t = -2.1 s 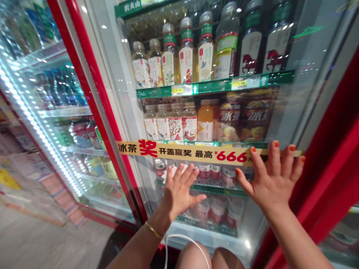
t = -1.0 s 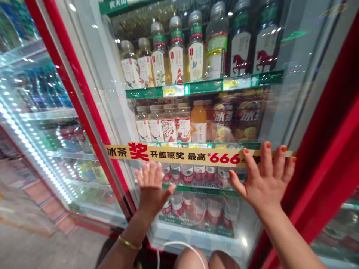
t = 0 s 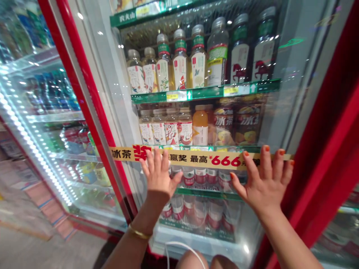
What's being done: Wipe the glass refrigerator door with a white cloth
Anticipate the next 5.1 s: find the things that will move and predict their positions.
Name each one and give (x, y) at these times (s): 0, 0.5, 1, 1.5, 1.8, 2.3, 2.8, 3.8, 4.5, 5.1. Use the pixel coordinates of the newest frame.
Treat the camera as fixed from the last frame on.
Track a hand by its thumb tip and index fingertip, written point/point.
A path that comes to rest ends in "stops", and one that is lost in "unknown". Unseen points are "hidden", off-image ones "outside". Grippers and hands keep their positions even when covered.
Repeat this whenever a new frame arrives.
white cloth: (155, 167) (146, 169) (138, 170) (131, 169) (152, 177) (162, 176) (164, 173) (141, 156) (170, 132) (191, 123)
left hand: (185, 171)/(167, 150) (172, 165)/(153, 143) (162, 172)/(142, 156) (153, 167)/(132, 153) (179, 184)/(168, 162) (194, 183)/(182, 161) (196, 180)/(182, 157) (166, 158)/(149, 138) (206, 145)/(186, 109) (248, 135)/(232, 93)
right hand: (230, 171)/(247, 153) (230, 171)/(247, 154) (231, 171)/(248, 154) (231, 171)/(248, 154) (230, 172)/(247, 154) (230, 172)/(248, 154) (230, 172)/(248, 155) (231, 171)/(247, 155) (231, 172)/(248, 155) (242, 174)/(264, 161)

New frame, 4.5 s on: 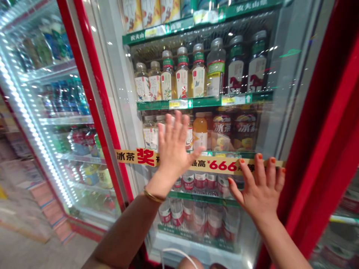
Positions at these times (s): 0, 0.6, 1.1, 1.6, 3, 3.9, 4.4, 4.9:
white cloth: (169, 137) (189, 130) (154, 176) (230, 180) (255, 138) (201, 127) (182, 125) (187, 144)
left hand: (202, 150)/(184, 117) (241, 141)/(225, 104) (169, 179)/(178, 174) (172, 205)/(177, 163) (161, 151)/(152, 133) (157, 151)/(149, 133) (148, 150)/(136, 133) (148, 150)/(136, 133)
right hand: (228, 176)/(242, 160) (237, 178)/(256, 166) (245, 204)/(251, 184) (236, 184)/(241, 158) (218, 151)/(237, 118) (182, 153)/(176, 119) (167, 152)/(157, 124) (181, 173)/(170, 147)

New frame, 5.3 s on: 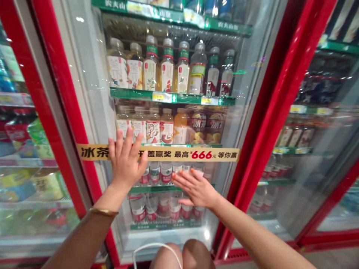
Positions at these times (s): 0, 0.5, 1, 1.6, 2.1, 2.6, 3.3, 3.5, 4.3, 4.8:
white cloth: (191, 178) (196, 196) (198, 197) (217, 195) (214, 198) (209, 198) (202, 211) (199, 204) (205, 168) (175, 161)
left hand: (142, 151)/(137, 133) (146, 156)/(142, 138) (145, 158)/(141, 138) (145, 157)/(143, 138) (147, 186)/(151, 172) (149, 203)/(156, 192) (149, 204)/(156, 194) (150, 203)/(157, 193) (131, 205)/(127, 192) (132, 204)/(125, 193)
right hand: (181, 199)/(173, 175) (184, 206)/(185, 190) (185, 202)/(191, 187) (198, 197)/(215, 189) (195, 202)/(213, 195) (189, 204)/(207, 196) (184, 210)/(200, 200) (180, 208)/(200, 199) (185, 180)/(199, 165) (152, 180)/(158, 158)

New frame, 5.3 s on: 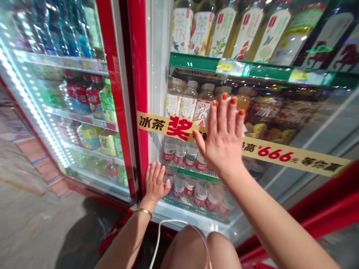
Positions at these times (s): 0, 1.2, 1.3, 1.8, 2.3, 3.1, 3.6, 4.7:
white cloth: (225, 123) (243, 174) (247, 185) (262, 194) (280, 192) (255, 166) (260, 164) (341, 129)
left hand: (167, 179)/(164, 169) (175, 163)/(169, 144) (175, 164)/(168, 144) (173, 164)/(170, 147) (170, 166)/(174, 151) (203, 147)/(216, 132) (205, 147)/(217, 130) (204, 146)/(209, 126)
right hand: (187, 139)/(202, 111) (220, 180)/(243, 159) (221, 187)/(242, 163) (232, 189)/(259, 175) (246, 183)/(285, 178) (226, 171)/(257, 149) (227, 169)/(260, 144) (276, 137)/(349, 107)

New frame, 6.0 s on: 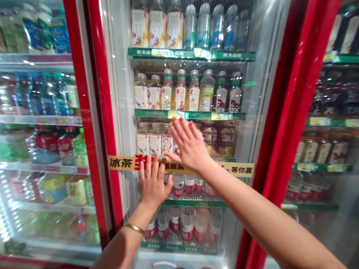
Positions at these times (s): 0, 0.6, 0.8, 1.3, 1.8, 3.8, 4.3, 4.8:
white cloth: (188, 137) (148, 128) (180, 115) (212, 126) (244, 138) (196, 191) (211, 208) (225, 211)
left hand: (168, 175)/(164, 159) (148, 168)/(135, 154) (149, 167)/(137, 152) (141, 141)/(131, 120) (146, 143)/(134, 123) unknown
right hand: (170, 153)/(175, 123) (127, 141)/(125, 118) (161, 128)/(162, 103) (142, 104)/(151, 77) (227, 142)/(246, 124) (182, 203)/(196, 180) (193, 211)/(211, 195) (206, 213)/(228, 205)

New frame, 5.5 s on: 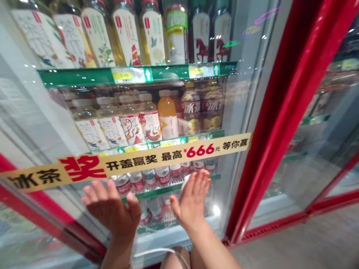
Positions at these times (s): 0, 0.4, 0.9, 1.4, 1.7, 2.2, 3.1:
white cloth: (192, 185) (214, 154) (206, 145) (177, 153) (157, 142) (116, 145) (88, 216)
left hand: (132, 194)/(108, 182) (131, 193)/(109, 184) (132, 192)/(109, 184) (130, 193)/(106, 187) (115, 205)/(91, 200) (114, 219)/(89, 212) (107, 213)/(80, 200)
right hand: (175, 197)/(195, 178) (189, 171)/(217, 153) (181, 166)/(209, 142) (157, 178)/(171, 150) (130, 179)/(127, 146) (97, 179)/(72, 149) (146, 197)/(125, 177)

